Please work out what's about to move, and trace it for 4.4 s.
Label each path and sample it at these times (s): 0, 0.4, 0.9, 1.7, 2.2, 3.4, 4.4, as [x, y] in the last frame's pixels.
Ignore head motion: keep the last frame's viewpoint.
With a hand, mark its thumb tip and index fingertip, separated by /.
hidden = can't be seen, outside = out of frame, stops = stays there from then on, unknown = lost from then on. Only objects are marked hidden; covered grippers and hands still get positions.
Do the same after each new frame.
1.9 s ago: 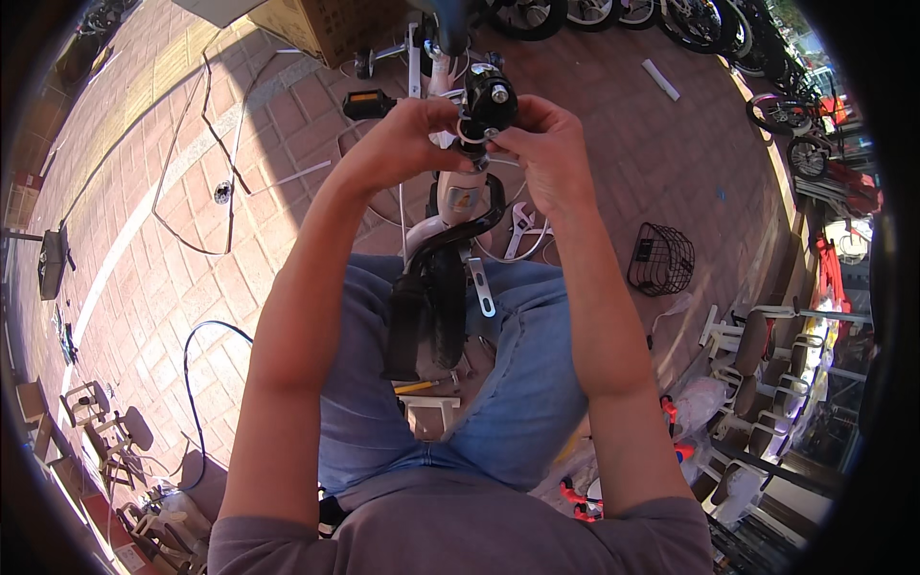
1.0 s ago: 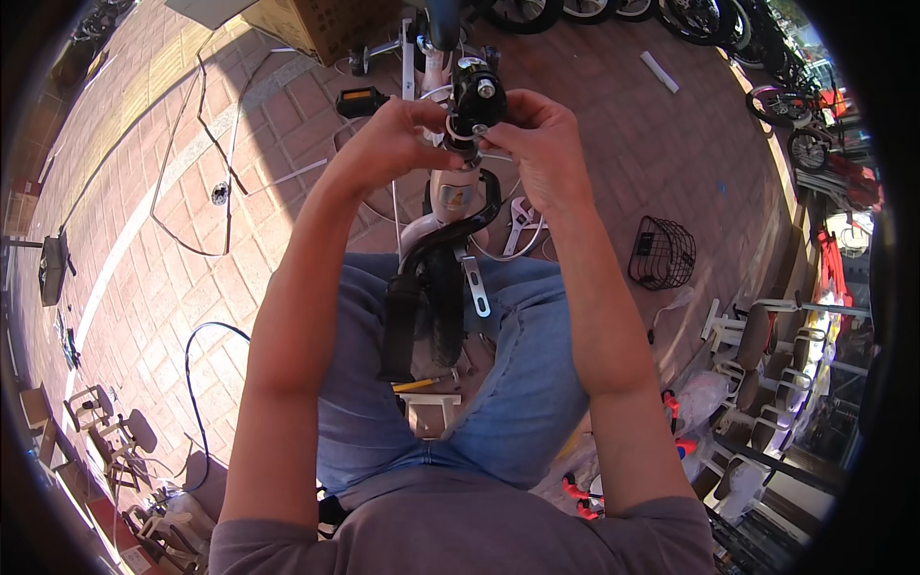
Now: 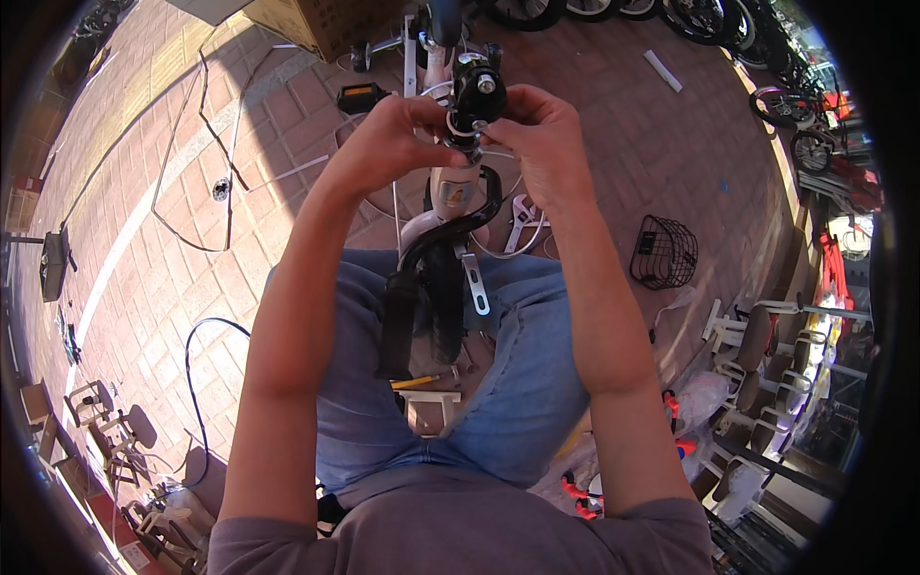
left hand: [454, 164]/[465, 132] [461, 158]/[457, 135] [453, 166]/[460, 140] [453, 159]/[458, 140] [446, 154]/[456, 133] [447, 156]/[460, 128] [442, 138]/[454, 127]

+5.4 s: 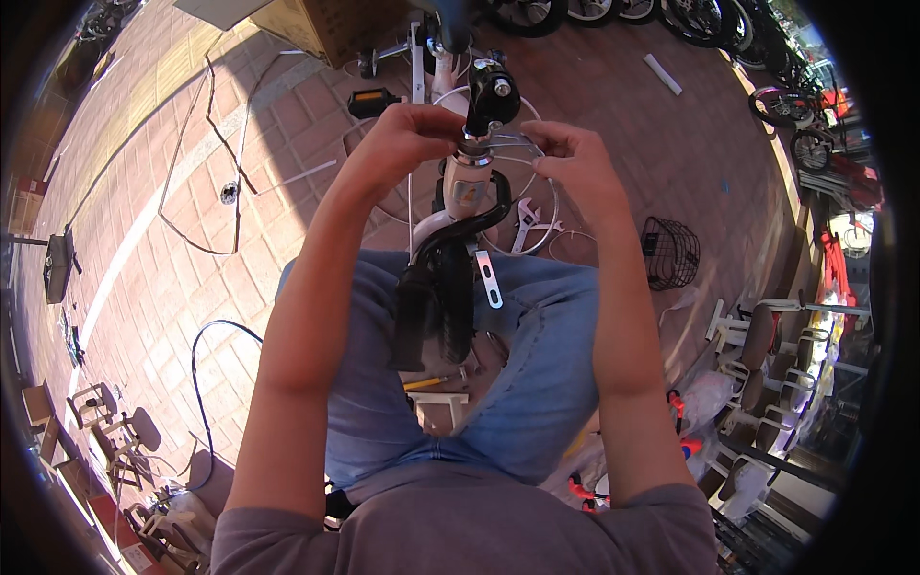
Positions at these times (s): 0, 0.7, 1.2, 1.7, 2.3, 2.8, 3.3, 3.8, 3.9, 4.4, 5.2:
pale pink children's bicycle: [464, 181] [467, 183] [460, 176] [459, 150] [459, 150] [459, 150] [466, 148] [460, 161] [454, 159] [441, 154] [444, 154]
silver metal basket bracket: [509, 142] [495, 151] [482, 169] [483, 168] [487, 167] [494, 181] [492, 185] [482, 187] [482, 186] [490, 153] [484, 156]
left hand: [456, 146]/[466, 128] [457, 151]/[470, 130] [456, 149]/[469, 126] [470, 226]/[474, 180] [494, 207]/[495, 175] [494, 213]/[497, 176] [489, 214]/[492, 177] [481, 216]/[461, 163] [483, 219]/[459, 166] [511, 191]/[518, 168] [509, 189]/[519, 171]
right hand: [534, 155]/[523, 140] [509, 161]/[496, 130] [475, 203]/[485, 170] [496, 210]/[482, 173] [499, 204]/[497, 170] [527, 139]/[520, 132] [498, 147]/[481, 124] [506, 147]/[491, 122] [510, 147]/[495, 126] [517, 142]/[506, 124] [491, 141]/[485, 113]

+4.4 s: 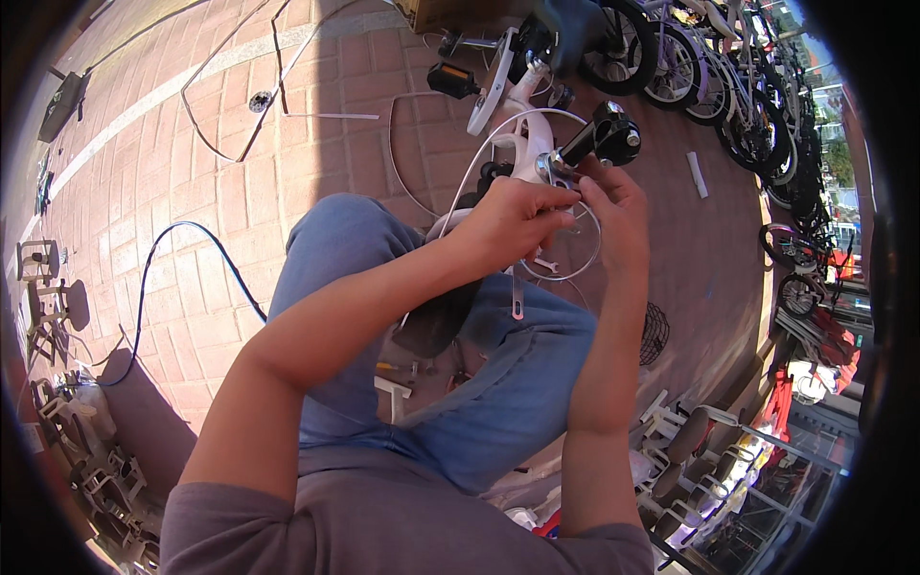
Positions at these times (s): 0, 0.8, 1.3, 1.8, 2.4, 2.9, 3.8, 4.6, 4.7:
pale pink children's bicycle: [533, 161] [534, 161] [533, 161] [537, 164] [537, 164] [534, 166] [527, 174] [526, 187] [527, 187]
silver metal basket bracket: [561, 180] [552, 178] [550, 179] [557, 184] [557, 183] [557, 183] [566, 204] [570, 212] [572, 212]
right hand: [583, 181]/[579, 161] [564, 169]/[567, 143] [584, 153]/[578, 143] [658, 159]/[613, 138] [634, 146]/[606, 128] [557, 166]/[551, 138] [538, 155]/[531, 141] [539, 163]/[530, 143] [539, 163]/[531, 144]

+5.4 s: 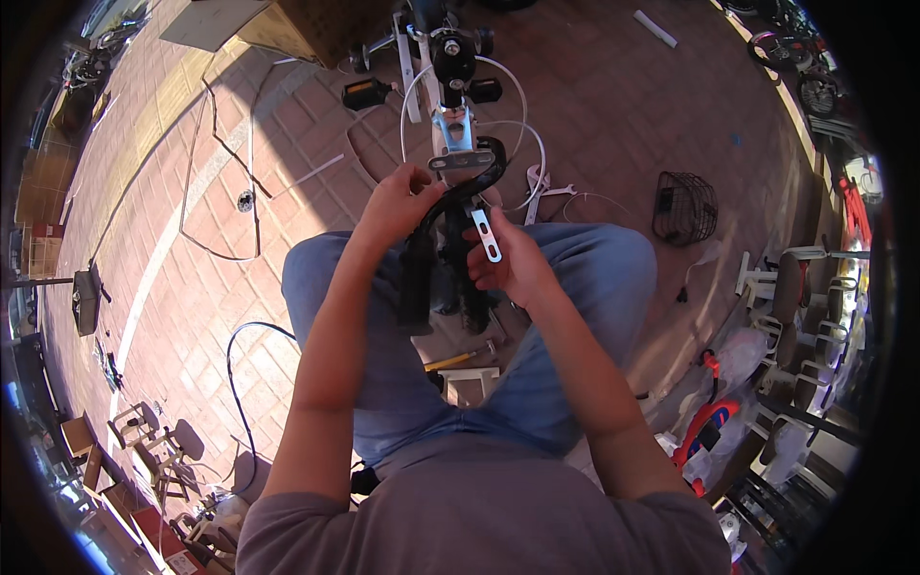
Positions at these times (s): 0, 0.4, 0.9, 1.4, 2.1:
black handlebar with rubber grips: [428, 220] [429, 211] [416, 205] [417, 203] [429, 204]
left hand: [438, 182]/[426, 183] [446, 201]/[447, 184] [438, 180]/[443, 173] [443, 181]/[447, 173] [453, 183]/[457, 170]
right hand: [494, 209]/[472, 238] [462, 206]/[454, 210] [438, 225]/[445, 220] [442, 227]/[443, 215] [475, 223]/[458, 208]

